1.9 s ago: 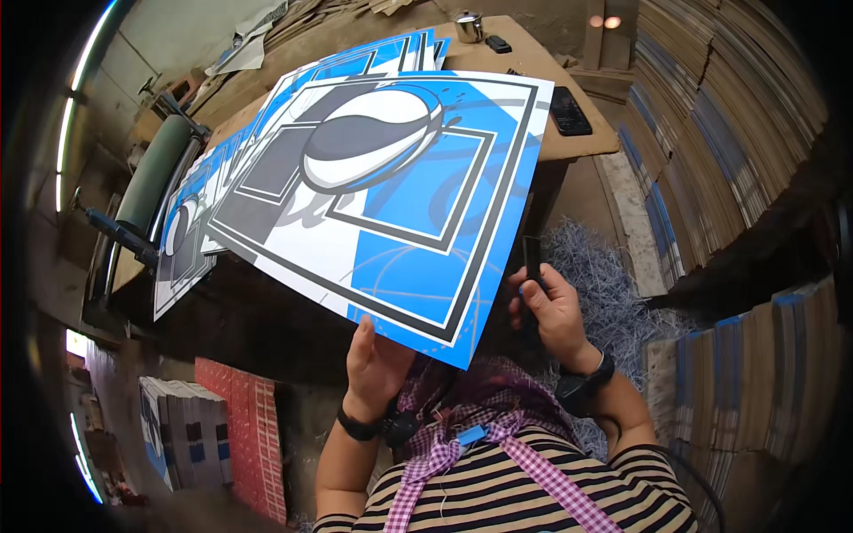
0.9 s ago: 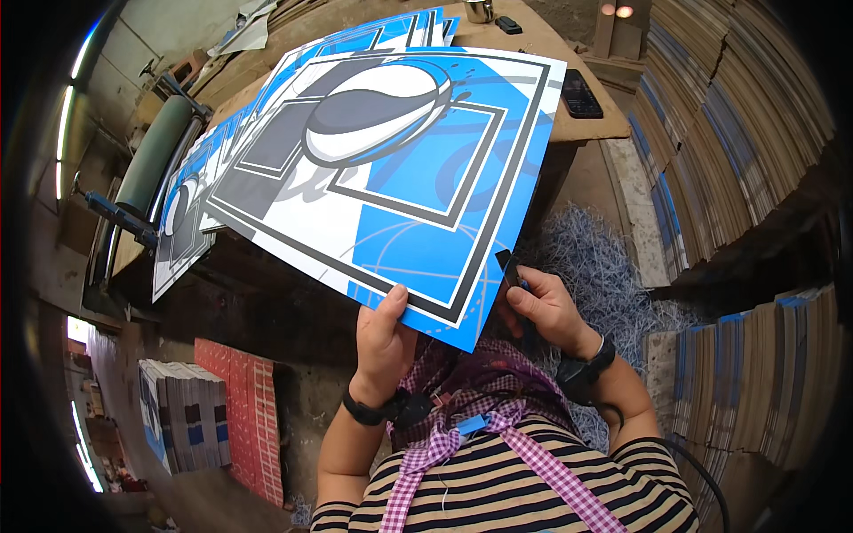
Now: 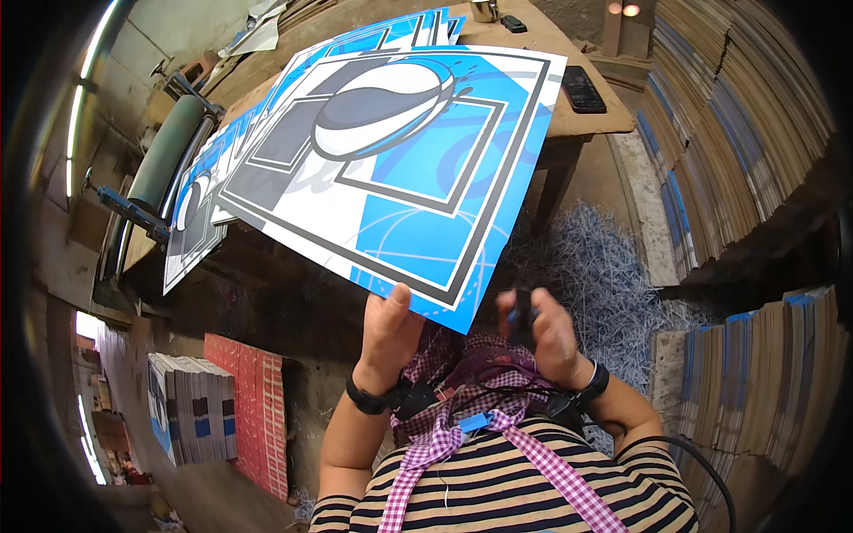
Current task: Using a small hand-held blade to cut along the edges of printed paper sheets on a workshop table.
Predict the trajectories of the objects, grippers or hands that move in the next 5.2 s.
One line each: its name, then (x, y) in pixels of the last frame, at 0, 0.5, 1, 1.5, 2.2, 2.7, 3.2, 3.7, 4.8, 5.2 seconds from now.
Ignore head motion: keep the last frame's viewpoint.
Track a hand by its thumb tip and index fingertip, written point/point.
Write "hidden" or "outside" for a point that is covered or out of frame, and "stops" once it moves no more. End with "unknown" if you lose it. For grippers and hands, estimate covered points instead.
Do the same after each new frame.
blue-handled utility knife: (524, 312) (513, 288) (512, 281) (517, 235) (578, 203) (542, 259) (514, 256) (508, 291) (509, 296) (499, 229)
basketball-print sheet: (384, 163) (377, 172) (364, 175) (359, 192) (367, 244) (351, 206) (348, 199) (340, 205) (343, 205) (349, 218)
left hand: (396, 282)/(416, 250) (432, 304)/(434, 273) (437, 309)/(436, 280) (428, 339)/(423, 302) (350, 448)/(349, 401) (262, 365)/(303, 337) (373, 336)/(416, 301) (368, 335)/(400, 306) (409, 343)/(406, 303) (384, 385)/(387, 339)
right hand: (532, 324)/(507, 300) (494, 303)/(509, 273) (493, 295)/(508, 268) (504, 245)/(514, 227) (583, 179)/(574, 184) (539, 251)/(522, 254) (513, 259)/(503, 275) (508, 304)/(503, 319) (499, 317)/(508, 283) (489, 242)/(501, 220)

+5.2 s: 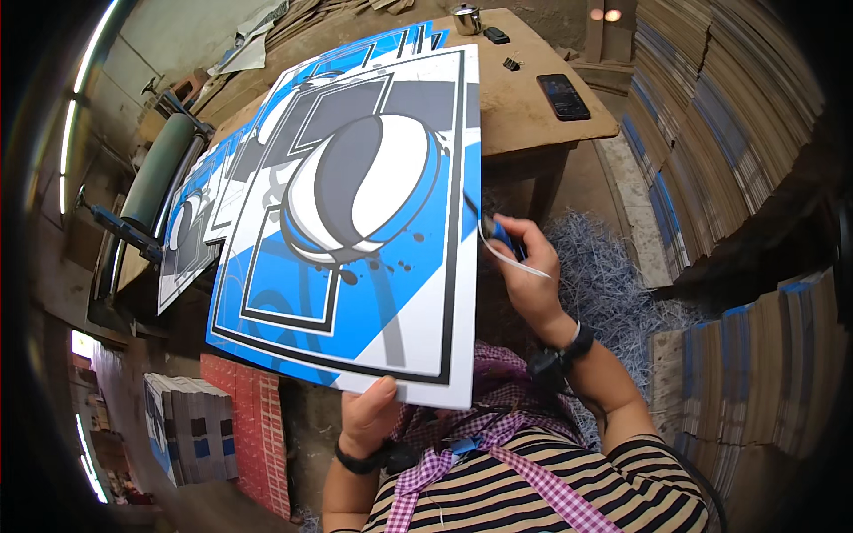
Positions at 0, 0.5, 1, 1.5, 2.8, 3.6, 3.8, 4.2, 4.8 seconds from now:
blue-handled utility knife: (496, 229) (548, 129) (559, 211) (525, 271) (538, 196) (506, 237) (510, 233) (517, 203) (549, 163)
basketball-print sheet: (346, 220) (334, 266) (347, 222) (353, 215) (345, 229) (347, 226) stops
left hand: (383, 385)/(385, 340) (293, 469)/(295, 417) (225, 359)/(235, 333) (368, 355)/(404, 305) (344, 422)/(357, 385) (378, 415)/(365, 374) stops
right hand: (487, 243)/(499, 221) (548, 133)/(548, 146) (527, 233)/(524, 201) (529, 259)/(514, 279) (545, 195)/(529, 195) (493, 249)/(505, 232) (498, 243)/(508, 228) (506, 209)/(514, 201) (540, 157)/(539, 166)

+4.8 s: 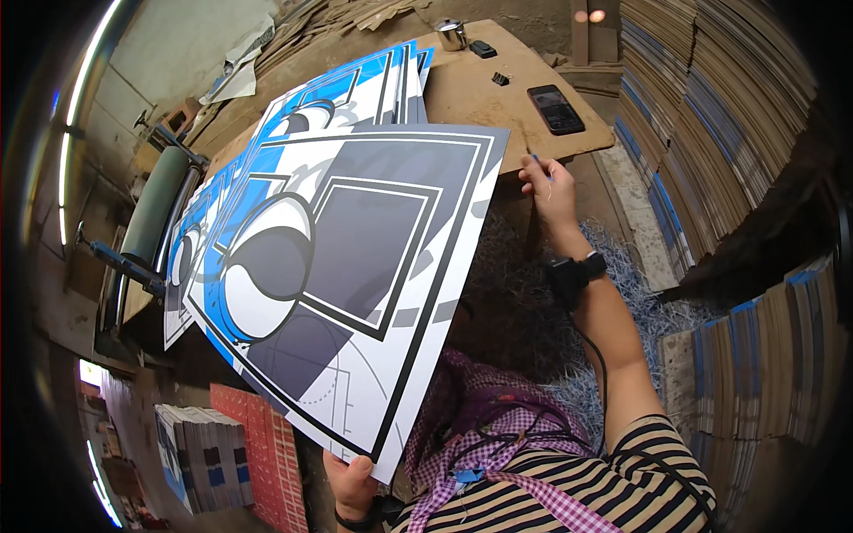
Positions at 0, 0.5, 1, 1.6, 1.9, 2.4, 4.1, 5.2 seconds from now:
blue-handled utility knife: (537, 163) (497, 254) (491, 245) (480, 275) (475, 318) (461, 384) (567, 299) (546, 303)
basketball-print sheet: (320, 265) (321, 264) (322, 265) (323, 265) (327, 264) (322, 272) (194, 294) (193, 301)
right hand: (525, 157)/(526, 166) (491, 255)/(484, 272) (485, 242)/(481, 262) (476, 281)/(479, 303) (465, 327)/(472, 345) (452, 399)/(467, 401) (560, 282)/(559, 284) (541, 294)/(545, 292)

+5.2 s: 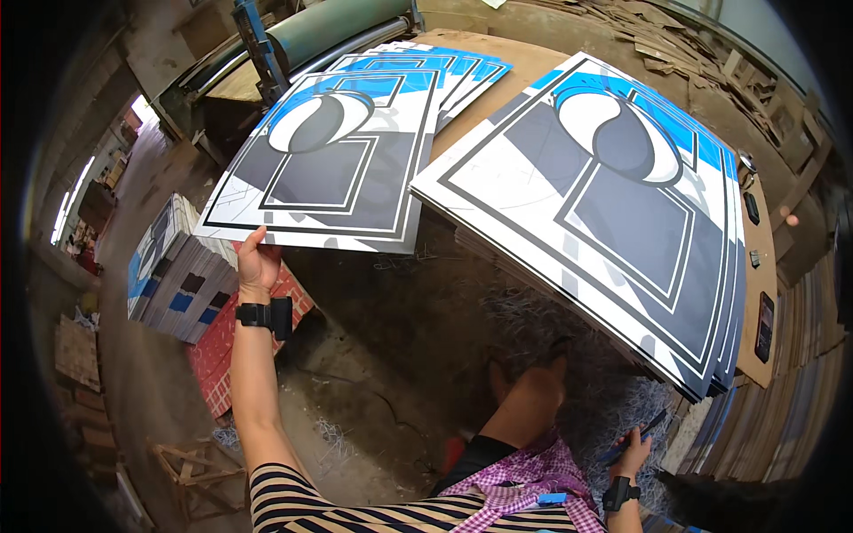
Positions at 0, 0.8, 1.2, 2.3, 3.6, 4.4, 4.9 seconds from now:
blue-handled utility knife: (634, 436) (642, 445) (687, 443) (733, 367) (696, 425) (691, 413) (678, 430)
basketball-print sheet: (327, 149) (362, 119) (392, 131) stops
basketball-print sheet: (606, 187) (606, 187) (606, 187) (613, 193) (618, 257) (608, 251) (609, 247)
left hand: (259, 229)/(265, 215) (324, 174)/(291, 165) (353, 169)/(345, 133) (592, 268)/(576, 208) (614, 478)/(637, 445) (619, 456)/(631, 436) (619, 458)/(628, 428)
right hand: (638, 427)/(640, 426) (644, 431)/(648, 431) (684, 430)/(691, 424) (727, 360)/(723, 353) (701, 427)/(687, 418) (694, 413)/(674, 421) (680, 435)/(661, 442)

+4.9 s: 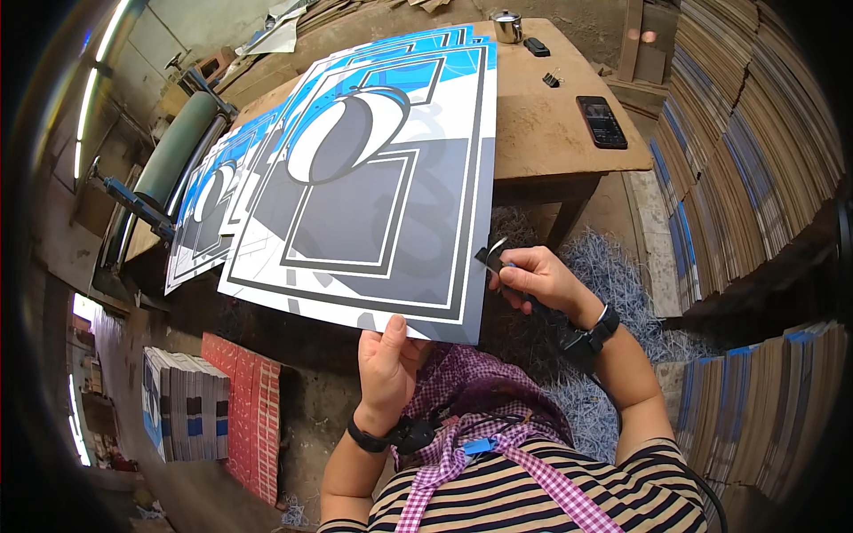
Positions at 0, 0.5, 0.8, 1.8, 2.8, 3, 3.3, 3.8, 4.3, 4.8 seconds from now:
blue-handled utility knife: (504, 269) (502, 340) (514, 333) (514, 283) (583, 161) (598, 144) (619, 164) (561, 289) (549, 270) (536, 276)
basketball-print sheet: (360, 180) (359, 182) (359, 182) (361, 195) (371, 224) (367, 228) (366, 226) (384, 173) stops
left hand: (394, 318)/(405, 292) (393, 317)/(400, 288) (390, 319)/(406, 287) (425, 353)/(427, 327) (346, 439)/(352, 390) (333, 444)/(340, 394) (292, 425)/(303, 376) (267, 324)/(307, 293) (412, 304)/(441, 287) (425, 308)/(445, 287)
right hand: (501, 271)/(500, 290) (500, 351)/(494, 345) (526, 329)/(500, 325) (503, 294)/(517, 272) (574, 156)/(579, 156) (591, 140)/(595, 143) (626, 135)/(611, 142) (538, 304)/(544, 257) (549, 268)/(538, 273) (532, 279)/(521, 295)

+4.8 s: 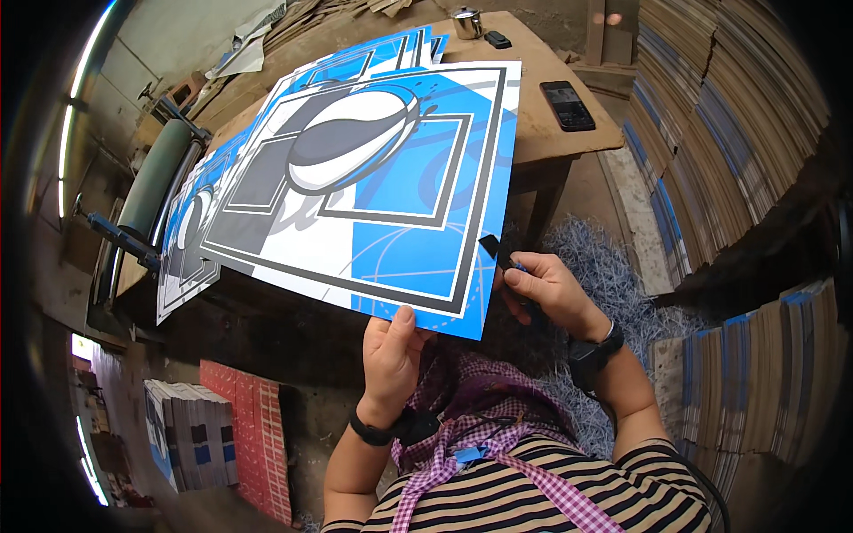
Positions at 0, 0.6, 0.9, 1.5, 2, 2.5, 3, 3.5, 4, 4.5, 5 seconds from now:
blue-handled utility knife: (512, 268) (501, 365) (526, 288) (509, 297) (557, 190) (594, 186) (486, 277) (473, 301) (474, 422) (485, 335) (480, 338)
basketball-print sheet: (360, 184) (364, 185) (363, 185) (359, 198) (363, 216) (363, 224) (320, 220) (321, 220) (321, 221) (322, 229) (322, 230)
left hand: (401, 311)/(420, 289) (389, 305)/(410, 279) (427, 309)/(430, 292) (427, 334)/(431, 304) (390, 406)/(392, 359) (284, 413)/(302, 365) (341, 417)/(368, 345) (354, 360)/(370, 327) (355, 361)/(369, 326) (388, 378)/(389, 339) (391, 382)/(389, 345)
right hand: (507, 271)/(499, 289) (495, 379)/(483, 369) (517, 300)/(516, 269) (497, 315)/(511, 283) (547, 190)/(555, 177) (597, 167)/(581, 172) (487, 278)/(480, 295) (473, 301)/(471, 322) (472, 434)/(458, 427) (476, 357)/(484, 319) (470, 358)/(480, 323)

